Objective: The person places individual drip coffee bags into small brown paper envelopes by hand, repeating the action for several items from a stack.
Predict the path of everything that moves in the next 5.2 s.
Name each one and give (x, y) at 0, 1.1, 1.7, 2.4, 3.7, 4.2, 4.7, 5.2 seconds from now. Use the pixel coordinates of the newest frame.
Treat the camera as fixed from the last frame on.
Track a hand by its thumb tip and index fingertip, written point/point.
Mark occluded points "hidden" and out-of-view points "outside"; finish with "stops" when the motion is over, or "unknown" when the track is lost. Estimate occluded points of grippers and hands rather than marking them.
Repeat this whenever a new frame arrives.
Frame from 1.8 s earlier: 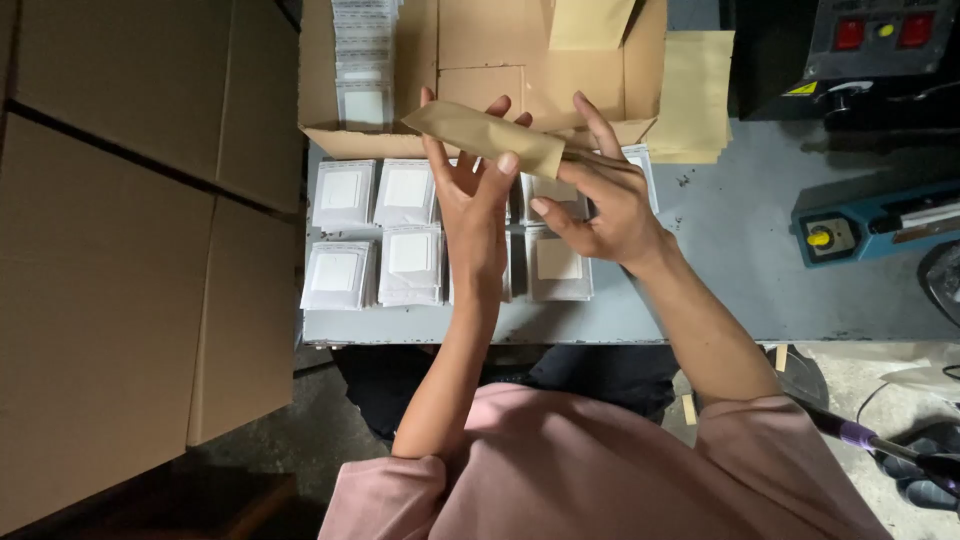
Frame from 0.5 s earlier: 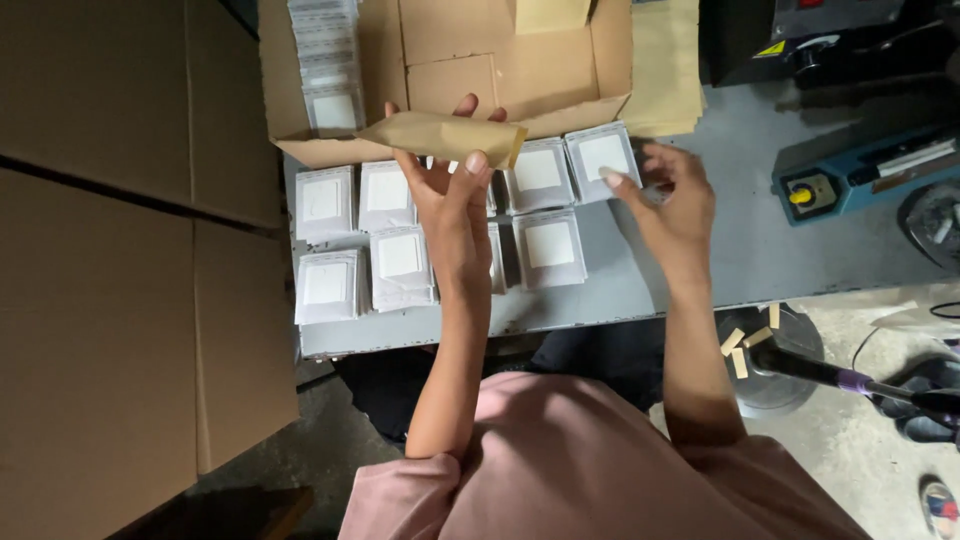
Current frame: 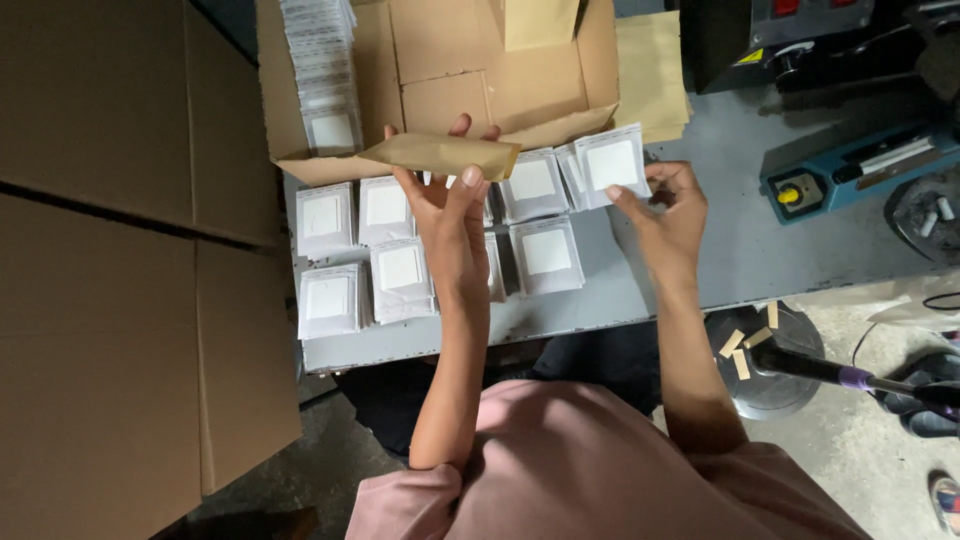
brown paper envelope: (442, 154) (429, 158) (446, 160) (473, 160) (481, 147) (554, 159) (583, 110) (564, 37)
white drip coffee bag: (612, 165) (542, 151) (527, 150) hidden hidden hidden hidden hidden
left hand: (478, 170)/(390, 124) (455, 161)/(370, 147) (491, 155)/(384, 152) (504, 158)/(413, 147) (463, 170)/(478, 164) (516, 165)/(510, 163) (536, 102)/(524, 92) (522, 10)/(520, 10)
right hand: (609, 185)/(639, 177) (543, 146)/(552, 150) (532, 153)/(544, 136) (530, 172)/(529, 129) (540, 178)/(529, 188) (589, 123)/(595, 141) (627, 58)/(637, 51) outside

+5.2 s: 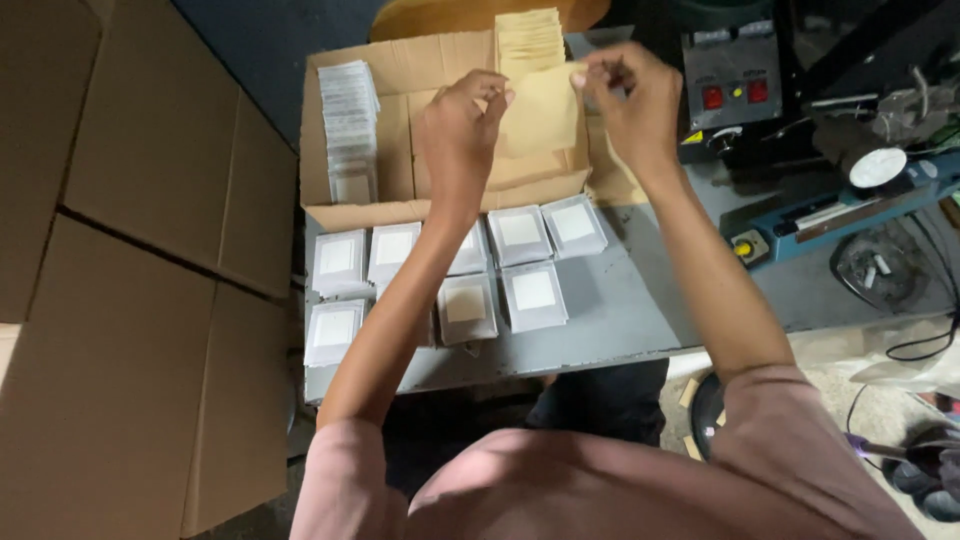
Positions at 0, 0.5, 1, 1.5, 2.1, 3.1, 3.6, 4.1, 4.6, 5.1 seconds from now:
brown paper envelope: (609, 162) (609, 162) (609, 162) (609, 162) (609, 162) (545, 190) (525, 192) (520, 189) (499, 194) (503, 199)
left hand: (506, 91)/(505, 91) (486, 94)/(502, 82) (494, 101)/(497, 79) (504, 107)/(506, 112) (527, 166)/(518, 166) (517, 194)/(493, 162) (458, 204)/(461, 166) (491, 197)/(486, 181) (456, 200)/(461, 192) (452, 202)/(464, 203)
right hand: (583, 72)/(588, 69) (564, 74)/(564, 73) (564, 75)/(566, 67) (609, 86)/(611, 81) (631, 172)/(653, 185) (591, 163)/(586, 168) (558, 166)/(562, 177) (555, 171)/(560, 156) (540, 188)/(543, 159) (542, 184)/(547, 144)

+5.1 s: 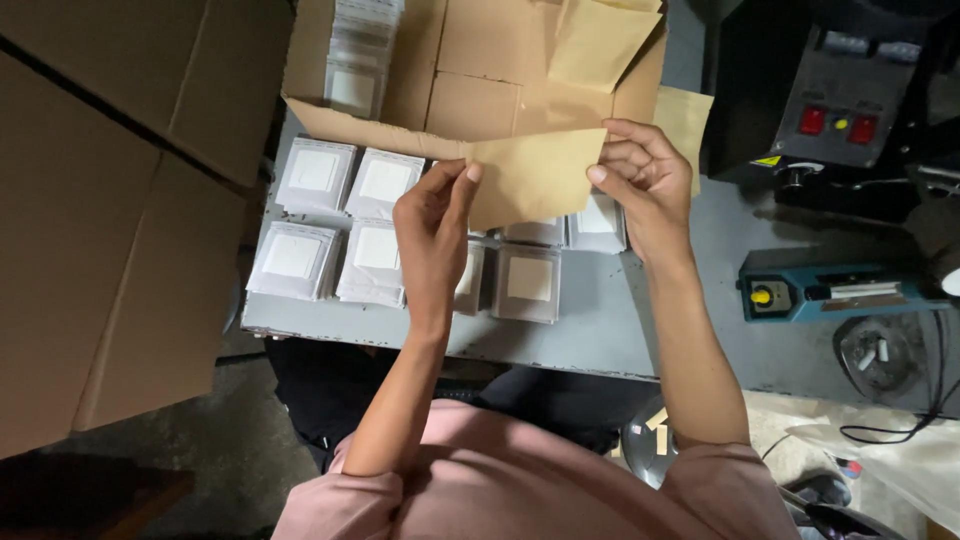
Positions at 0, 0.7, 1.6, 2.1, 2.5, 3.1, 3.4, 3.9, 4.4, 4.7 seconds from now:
brown paper envelope: (534, 177) (535, 187) (542, 181) (544, 183) (566, 180) (561, 183) (547, 194) (544, 158) (485, 184) (479, 188)
left hand: (473, 168)/(487, 170) (484, 183)/(487, 175) (483, 186)/(494, 180) (484, 179)/(495, 174) (513, 209)/(503, 179) (518, 230)/(498, 168) (487, 188)/(496, 185) (488, 211)/(410, 132) (504, 210)/(409, 134) (511, 211)/(409, 142)
right hand: (586, 171)/(609, 122) (584, 182)/(612, 162) (592, 180)/(595, 188) (611, 181)/(602, 170) (643, 182)/(623, 167) (632, 178)/(611, 168) (614, 195)/(596, 204) (610, 214)/(589, 193) (539, 251)/(518, 189) (531, 258)/(515, 231)

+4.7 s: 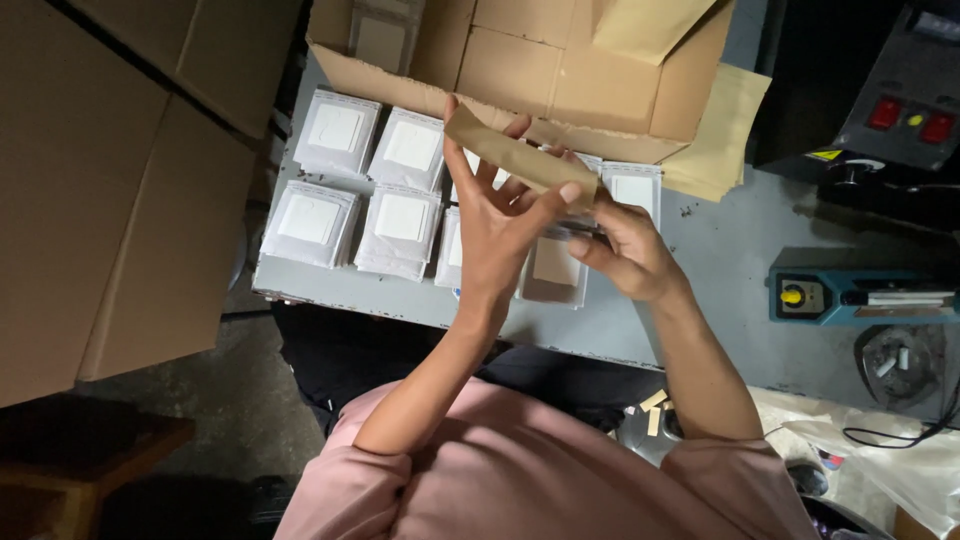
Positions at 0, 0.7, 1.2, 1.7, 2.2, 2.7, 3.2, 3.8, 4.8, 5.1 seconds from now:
brown paper envelope: (522, 158) (481, 163) (488, 162) (497, 168) (503, 166) (497, 177) (507, 186) (494, 185) (628, 136) (614, 147)
white drip coffee bag: (631, 191) (631, 191) (634, 196) (660, 204) (660, 229) (604, 225) (591, 224) hidden hidden hidden
left hand: (573, 189)/(458, 100) (518, 174)/(430, 112) (531, 174)/(438, 113) (534, 180)/(448, 126) (517, 174)/(459, 139) (517, 183)/(458, 148) (546, 204)/(452, 148) (523, 195)/(448, 141) (570, 215)/(551, 154) (560, 195)/(553, 170)
right hand: (574, 239)/(557, 208) (660, 191)/(644, 172) (631, 220)/(667, 206) (649, 224)/(686, 232) (667, 231)/(683, 230) (606, 225)/(620, 222) (586, 218)/(600, 209) (568, 238)/(589, 191) (648, 141)/(651, 99) (619, 173)/(624, 133)

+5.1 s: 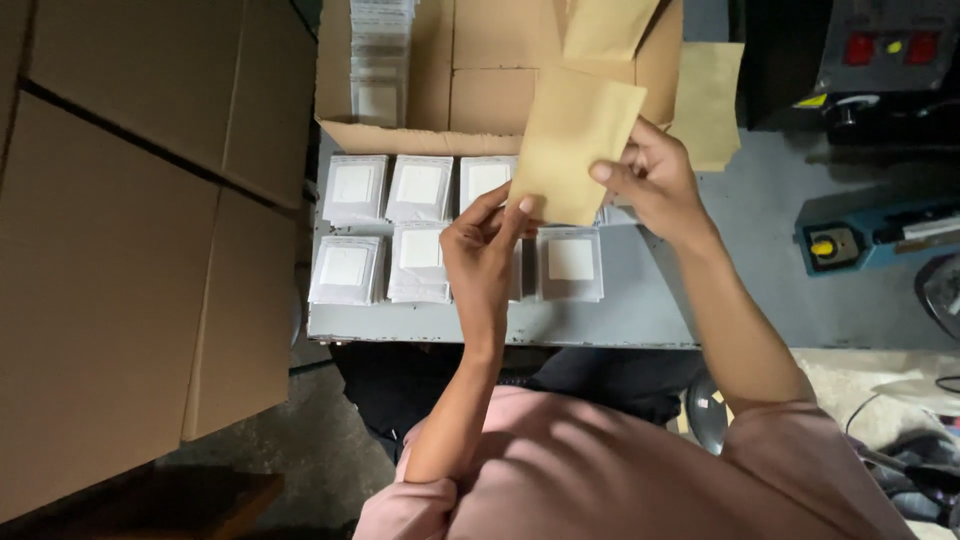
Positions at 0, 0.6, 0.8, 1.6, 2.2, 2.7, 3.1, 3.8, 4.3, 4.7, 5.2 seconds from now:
brown paper envelope: (576, 145) (547, 172) (547, 169) (608, 187) (591, 172) (617, 41) (613, 38) (621, 26) (614, 18) stops
brown paper envelope: (706, 102) (706, 102) (706, 102) (706, 102) (706, 102) (706, 102) (706, 102) (706, 102) (706, 102) (706, 102) (727, 119)
left hand: (534, 198)/(526, 177) (510, 176)/(508, 159) (505, 171)/(508, 156) (571, 181)/(561, 179) (568, 144)/(565, 134) (587, 1)/(575, 6) (561, 19)/(570, 12) (564, 15)/(552, 12) (606, 9)/(596, 25) (563, 80)/(580, 83) (577, 112)/(585, 100)
right hand: (590, 166)/(588, 131) (578, 232)/(556, 194) (578, 230)/(557, 204) (642, 152)/(659, 144) (643, 122)/(653, 113) outside (665, 7)/(662, 4) outside (770, 48)/(750, 84) (697, 136)/(736, 135) (760, 133)/(768, 136)

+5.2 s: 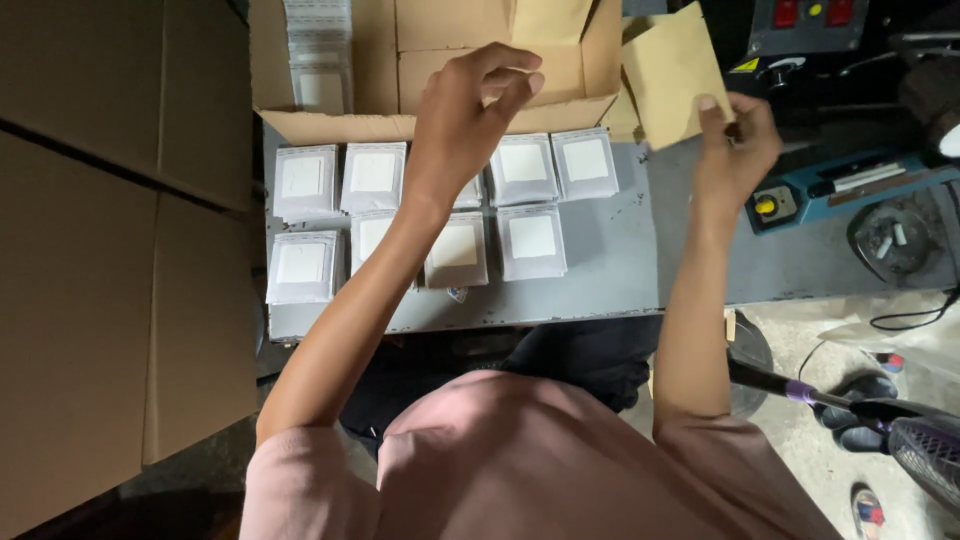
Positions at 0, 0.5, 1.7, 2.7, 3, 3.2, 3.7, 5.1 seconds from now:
brown paper envelope: (677, 77) (597, 91) (531, 94) (510, 98) (514, 93) (515, 93) (530, 104) (482, 110)
left hand: (531, 80)/(538, 68) (541, 88)/(523, 50) (500, 122)/(494, 114) (467, 124)/(476, 124) (473, 128)/(483, 124) (478, 127)/(482, 117) (501, 143)/(488, 110) (506, 147)/(394, 111)
right hand: (709, 98)/(716, 101) (657, 60)/(660, 65) (576, 98)/(584, 80) (562, 101)/(591, 82) (566, 95)/(579, 102) (574, 98)/(584, 111) (589, 101)/(572, 104) (540, 174)/(524, 121)

